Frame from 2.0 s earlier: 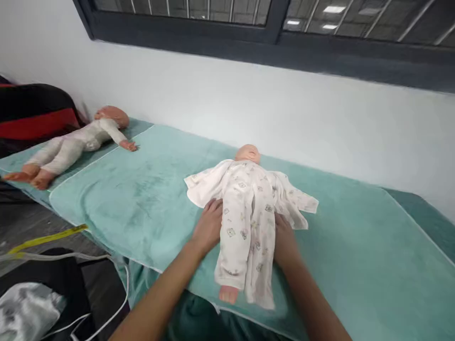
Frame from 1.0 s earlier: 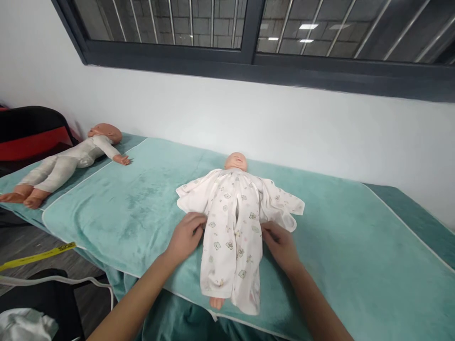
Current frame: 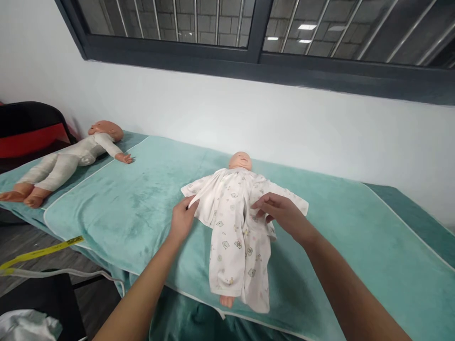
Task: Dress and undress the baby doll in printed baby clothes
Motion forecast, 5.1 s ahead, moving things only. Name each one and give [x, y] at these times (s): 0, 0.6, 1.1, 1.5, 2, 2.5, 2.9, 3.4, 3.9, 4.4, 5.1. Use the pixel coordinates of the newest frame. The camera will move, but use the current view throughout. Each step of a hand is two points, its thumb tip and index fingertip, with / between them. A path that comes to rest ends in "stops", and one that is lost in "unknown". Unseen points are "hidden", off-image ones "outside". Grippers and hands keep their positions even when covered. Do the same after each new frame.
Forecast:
left hand: [197, 199]/[201, 197] [230, 168]/[233, 169] [247, 162]/[246, 164] [246, 164]/[246, 166] [247, 164]/[246, 166] [245, 169]/[247, 165] [242, 170]/[250, 165] [244, 169]/[248, 168] [248, 177]/[248, 178] [248, 172]/[249, 174] [247, 173]/[246, 173]
right hand: [258, 204]/[256, 210] [251, 169]/[253, 173] [254, 165]/[253, 168] [249, 168]/[248, 169] [245, 172]/[240, 172] [248, 175]/[249, 169] [249, 175]/[248, 171] [250, 175]/[248, 171] [250, 178]/[254, 186] [252, 172]/[253, 176] [251, 175]/[252, 179]

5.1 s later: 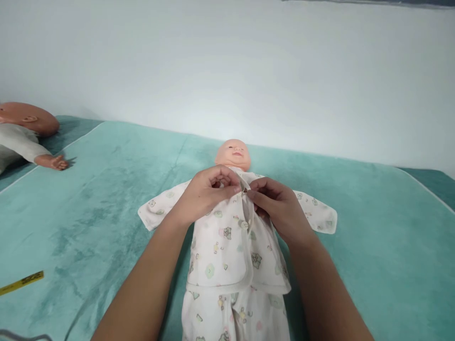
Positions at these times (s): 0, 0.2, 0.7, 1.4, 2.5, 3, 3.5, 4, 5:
left hand: [241, 187]/[238, 188] [242, 187]/[237, 187] [246, 187]/[239, 187] [239, 193]/[239, 183] [244, 192]/[241, 183] [233, 199]/[240, 184] [233, 199]/[241, 183] [231, 188]/[234, 185] [244, 236]/[240, 234]
right hand: [248, 191]/[250, 195] [247, 192]/[249, 196] [248, 194]/[246, 193] [243, 199]/[247, 192] [245, 192]/[244, 190] [242, 199]/[245, 194] [242, 197]/[241, 193] [250, 190]/[254, 200] [248, 229]/[259, 244]

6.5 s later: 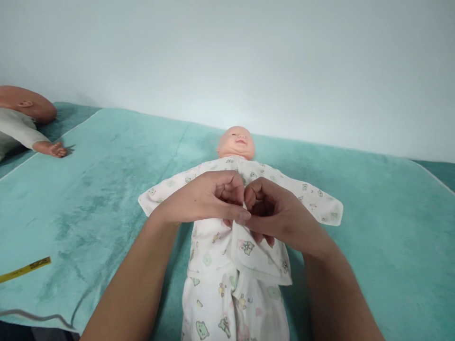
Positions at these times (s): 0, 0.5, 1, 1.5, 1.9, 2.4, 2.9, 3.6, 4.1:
printed white baby shirt: [237, 216] [236, 216] [234, 214] [238, 225] [241, 258] [234, 220] [237, 216] [243, 244] [243, 244]
printed white baby pants: [235, 309] [235, 309] [235, 309] [235, 309] [235, 309] [235, 309] [235, 309] [224, 300] [226, 320]
left hand: [250, 217]/[239, 205] [234, 211]/[237, 200] [236, 212]/[237, 202] [220, 257]/[222, 262] [212, 310]/[218, 303] [156, 215]/[149, 196] [134, 198]/[147, 183] outside unknown
right hand: [238, 218]/[251, 208] [242, 217]/[252, 207] [245, 210]/[250, 207] [246, 275]/[250, 264] [258, 301]/[253, 302] [330, 224]/[339, 210] [348, 207]/[356, 195] outside outside

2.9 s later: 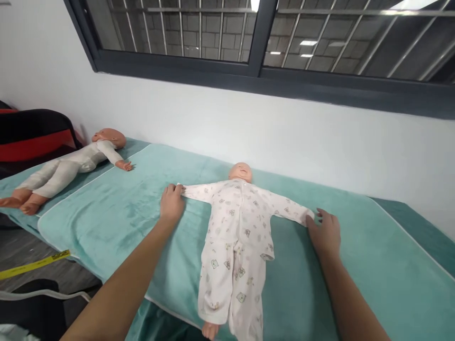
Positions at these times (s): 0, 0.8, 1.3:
printed white baby pants: [232, 289] [227, 276] [228, 287]
left hand: [176, 196]/[183, 189] [217, 339]/[226, 324] unknown
right hand: [311, 215]/[318, 209] outside/[250, 337] outside

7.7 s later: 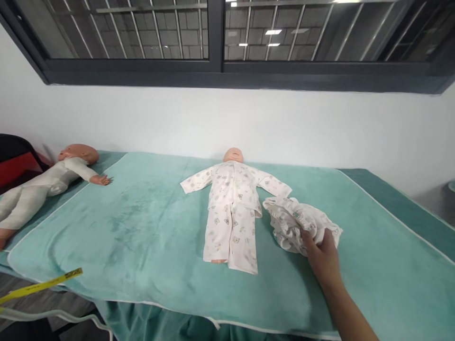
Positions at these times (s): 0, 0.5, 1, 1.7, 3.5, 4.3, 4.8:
right hand: [303, 230]/[307, 228] [313, 243]/[333, 227] [238, 168]/[239, 166] [243, 160]/[243, 165] [253, 193]/[255, 191] stops

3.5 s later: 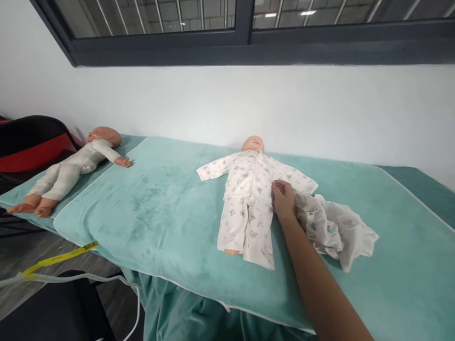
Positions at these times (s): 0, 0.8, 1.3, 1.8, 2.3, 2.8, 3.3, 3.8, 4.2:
right hand: [273, 186]/[275, 184] [273, 186]/[275, 184] [273, 187]/[275, 184] [258, 168]/[262, 174] [258, 160]/[258, 165] [265, 163]/[267, 169] [258, 174]/[261, 179] [262, 169]/[263, 171] [260, 169]/[260, 171]

